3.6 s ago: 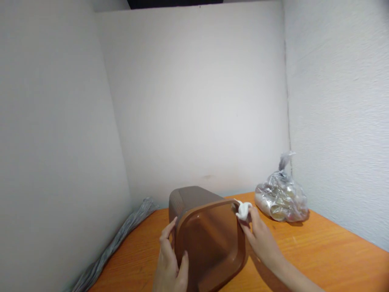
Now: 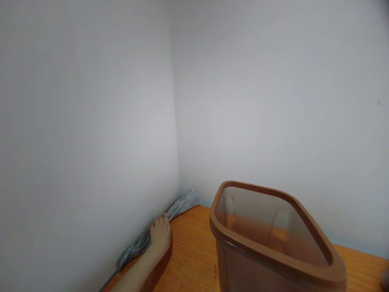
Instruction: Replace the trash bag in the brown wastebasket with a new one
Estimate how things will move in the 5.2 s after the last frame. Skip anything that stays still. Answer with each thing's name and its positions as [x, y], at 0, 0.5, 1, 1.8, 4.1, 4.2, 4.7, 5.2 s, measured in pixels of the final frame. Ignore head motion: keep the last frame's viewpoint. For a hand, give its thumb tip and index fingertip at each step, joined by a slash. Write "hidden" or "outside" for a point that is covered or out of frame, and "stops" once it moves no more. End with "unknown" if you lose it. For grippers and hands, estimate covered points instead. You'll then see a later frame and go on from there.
empty translucent gray trash bag: [162, 224] [176, 184] [255, 122] [263, 171] [260, 237] [262, 229] [262, 222] [262, 224]
left hand: [171, 227]/[173, 223] [179, 169]/[179, 173] [265, 150]/[253, 146] [256, 177]/[250, 175] [192, 221]/[200, 205] [202, 201]/[207, 182] [228, 179]/[233, 185] [219, 181]/[231, 189]

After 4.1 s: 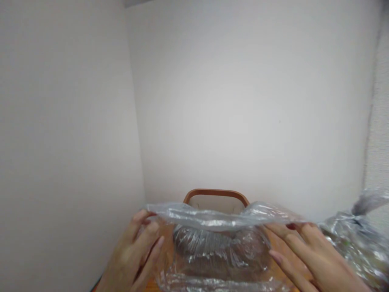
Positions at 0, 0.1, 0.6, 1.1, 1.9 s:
brown wastebasket: [220, 245] [220, 245] [220, 245] [223, 252] [233, 276]
empty translucent gray trash bag: [220, 242] [221, 233] [222, 225] [223, 227] [233, 273]
left hand: [156, 247]/[165, 225] [167, 220]/[172, 198] [193, 190]/[199, 194] [186, 193]/[198, 199] [194, 258]/[197, 230]
right hand: [276, 258]/[263, 229] [265, 228]/[255, 202] [242, 192]/[232, 193] [246, 200]/[233, 196] [265, 260]/[259, 233]

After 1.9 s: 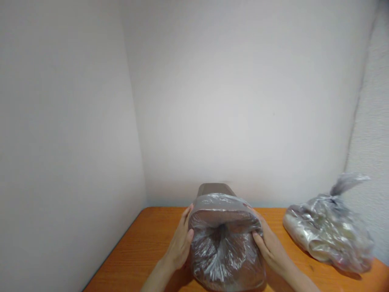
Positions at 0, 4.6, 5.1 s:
brown wastebasket: [224, 235] [220, 242] [220, 241]
empty translucent gray trash bag: [225, 241] [228, 251] [228, 249]
left hand: [192, 231]/[194, 210] [197, 229]/[196, 227] [196, 228]/[196, 227]

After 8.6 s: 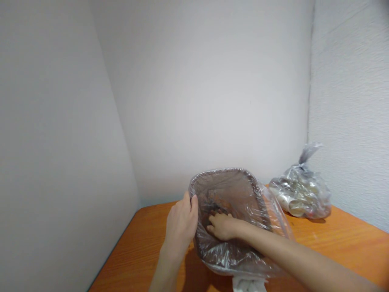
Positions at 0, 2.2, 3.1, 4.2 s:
brown wastebasket: [231, 219] [225, 210] [225, 211] [223, 217]
empty translucent gray trash bag: [235, 222] [229, 210] [226, 211] [223, 218]
left hand: [194, 196]/[196, 201] [189, 194]/[192, 202] [188, 193]/[190, 201] [185, 193]/[189, 198]

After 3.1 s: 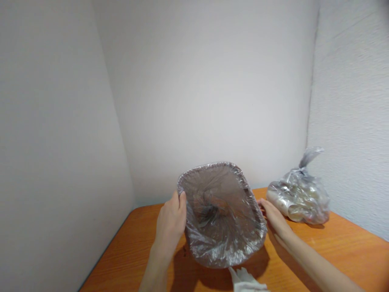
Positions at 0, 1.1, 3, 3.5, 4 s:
brown wastebasket: [221, 213] [218, 220] [236, 199] [236, 199] [233, 202]
empty translucent gray trash bag: [222, 214] [219, 221] [235, 200] [234, 200] [232, 204]
left hand: [182, 193]/[185, 202] [180, 193]/[184, 199] [195, 198]/[197, 203] [191, 198]/[194, 200] [188, 199]/[188, 200]

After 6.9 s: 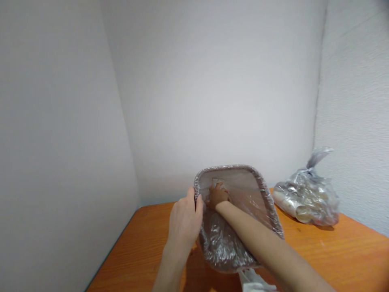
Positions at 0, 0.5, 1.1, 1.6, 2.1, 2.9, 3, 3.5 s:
brown wastebasket: [235, 216] [233, 213] [233, 213] [231, 211] [238, 204] [251, 215] stops
empty translucent gray trash bag: [236, 217] [234, 215] [234, 215] [234, 214] [242, 203] [249, 195] [250, 194] [252, 195]
left hand: [198, 196]/[198, 201] [196, 195]/[196, 201] [195, 195]/[195, 202] [191, 194]/[191, 202] [202, 171]/[201, 184] [201, 196]/[200, 197] [201, 201]/[201, 206] [211, 216]/[213, 225]

